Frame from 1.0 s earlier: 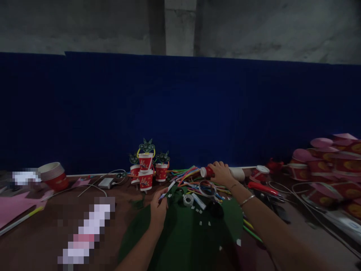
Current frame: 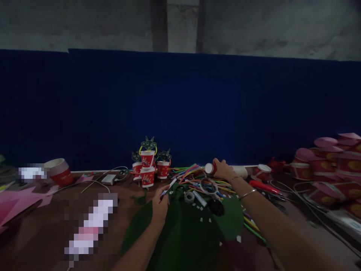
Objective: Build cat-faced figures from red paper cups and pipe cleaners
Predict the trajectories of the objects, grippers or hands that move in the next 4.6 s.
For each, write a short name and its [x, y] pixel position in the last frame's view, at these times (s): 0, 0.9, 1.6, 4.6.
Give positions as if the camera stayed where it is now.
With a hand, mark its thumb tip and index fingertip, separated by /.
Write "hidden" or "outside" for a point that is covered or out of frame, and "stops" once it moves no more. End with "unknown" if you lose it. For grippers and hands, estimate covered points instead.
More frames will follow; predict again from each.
red paper cup: [211, 169] [211, 170] [212, 168] [175, 193]
black-handled scissors: [213, 205] [213, 205] [213, 205] [192, 209]
left hand: [167, 195]/[169, 187] [207, 174]/[209, 162] [208, 170]/[212, 163] [172, 198]/[173, 196]
right hand: [216, 175]/[215, 164] [223, 172]/[219, 165] [224, 169]/[221, 164] [187, 207]/[179, 208]

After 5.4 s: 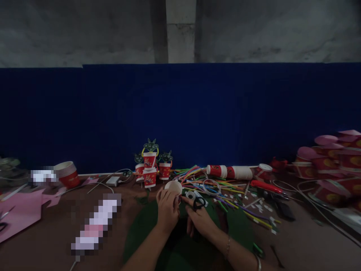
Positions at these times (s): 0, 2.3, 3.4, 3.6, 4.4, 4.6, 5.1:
black-handled scissors: [193, 202] [191, 207] [201, 211] [195, 199] [196, 199] [191, 209] [200, 214]
right hand: [185, 205]/[181, 197] [187, 211]/[181, 198] [190, 198]/[184, 203] [189, 201]/[185, 200] [189, 201]/[184, 203] [190, 211]/[185, 202] [190, 199]/[180, 203]

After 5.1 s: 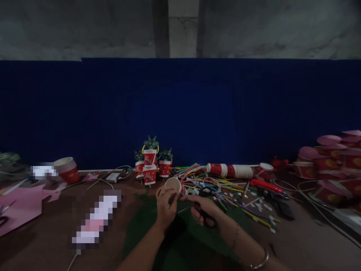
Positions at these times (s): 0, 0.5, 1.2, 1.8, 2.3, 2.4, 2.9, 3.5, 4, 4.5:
red paper cup: [174, 187] [175, 188] [182, 193] [176, 192] [171, 188] [172, 189] [177, 190] [176, 189] [184, 194] [190, 202]
black-handled scissors: [200, 212] [197, 197] [202, 197] [199, 207] [197, 213] stops
wooden stick: hidden hidden hidden hidden hidden hidden hidden [218, 166] [201, 177] [197, 188]
left hand: [177, 194]/[178, 194] [178, 194]/[179, 194] [174, 189]/[174, 190] [182, 194]/[171, 182] [179, 191]/[167, 181] [180, 192]/[169, 182] [184, 197]/[173, 182] [183, 196]/[173, 182] [189, 206]/[183, 186] [193, 214]/[191, 193]
right hand: [189, 197]/[180, 201] [189, 200]/[183, 205] [191, 195]/[192, 196] unknown

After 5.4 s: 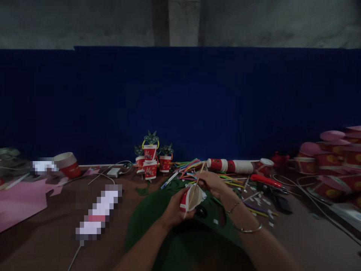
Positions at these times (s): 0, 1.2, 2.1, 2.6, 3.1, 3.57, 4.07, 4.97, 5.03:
red paper cup: [191, 198] [163, 180] [176, 185] [177, 185] stops
wooden stick: [194, 190] [181, 215] [189, 186] [190, 186] [191, 189] [191, 192] [191, 190] stops
left hand: [194, 212]/[192, 189] [171, 181]/[166, 178] [183, 192]/[176, 179] [183, 194]/[177, 179] [183, 196]/[178, 180] [185, 198]/[181, 183] [185, 198]/[180, 183] [187, 198]/[179, 177] [186, 197]/[179, 177]
right hand: [192, 177]/[197, 182] [171, 223]/[177, 220] [182, 193]/[180, 189] [187, 191]/[182, 191] [185, 193]/[183, 193] [189, 194]/[184, 195] [187, 195]/[184, 195] [184, 195]/[184, 195] [184, 195]/[184, 195]

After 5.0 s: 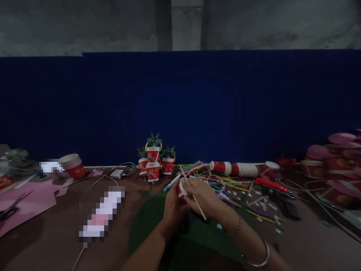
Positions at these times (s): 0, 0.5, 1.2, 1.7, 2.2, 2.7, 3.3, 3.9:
red paper cup: [183, 188] [182, 189] [170, 184] [171, 184] [174, 186] [173, 186] [172, 186] [167, 185]
wooden stick: [193, 193] [193, 192] hidden hidden hidden hidden hidden [204, 220]
left hand: [189, 200]/[182, 180] [188, 200]/[181, 182] [176, 186]/[168, 180] [179, 187]/[167, 181] [178, 189]/[170, 180] [180, 189]/[170, 180] [177, 187]/[170, 180] [177, 186]/[163, 179]
right hand: [187, 198]/[187, 198] [187, 200]/[188, 200] [208, 203]/[198, 192] [200, 216]/[187, 198] [206, 190]/[203, 189] unknown

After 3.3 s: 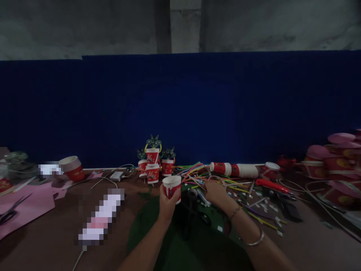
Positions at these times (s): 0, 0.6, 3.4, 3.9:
wooden stick: hidden [204, 222] [188, 228] [187, 228]
left hand: [177, 189]/[170, 182] [176, 188]/[163, 181] [179, 195]/[169, 184] [179, 196]/[171, 184]
right hand: [208, 191]/[205, 188] [204, 217]/[194, 217] [178, 211]/[169, 210] [178, 211]/[170, 212]

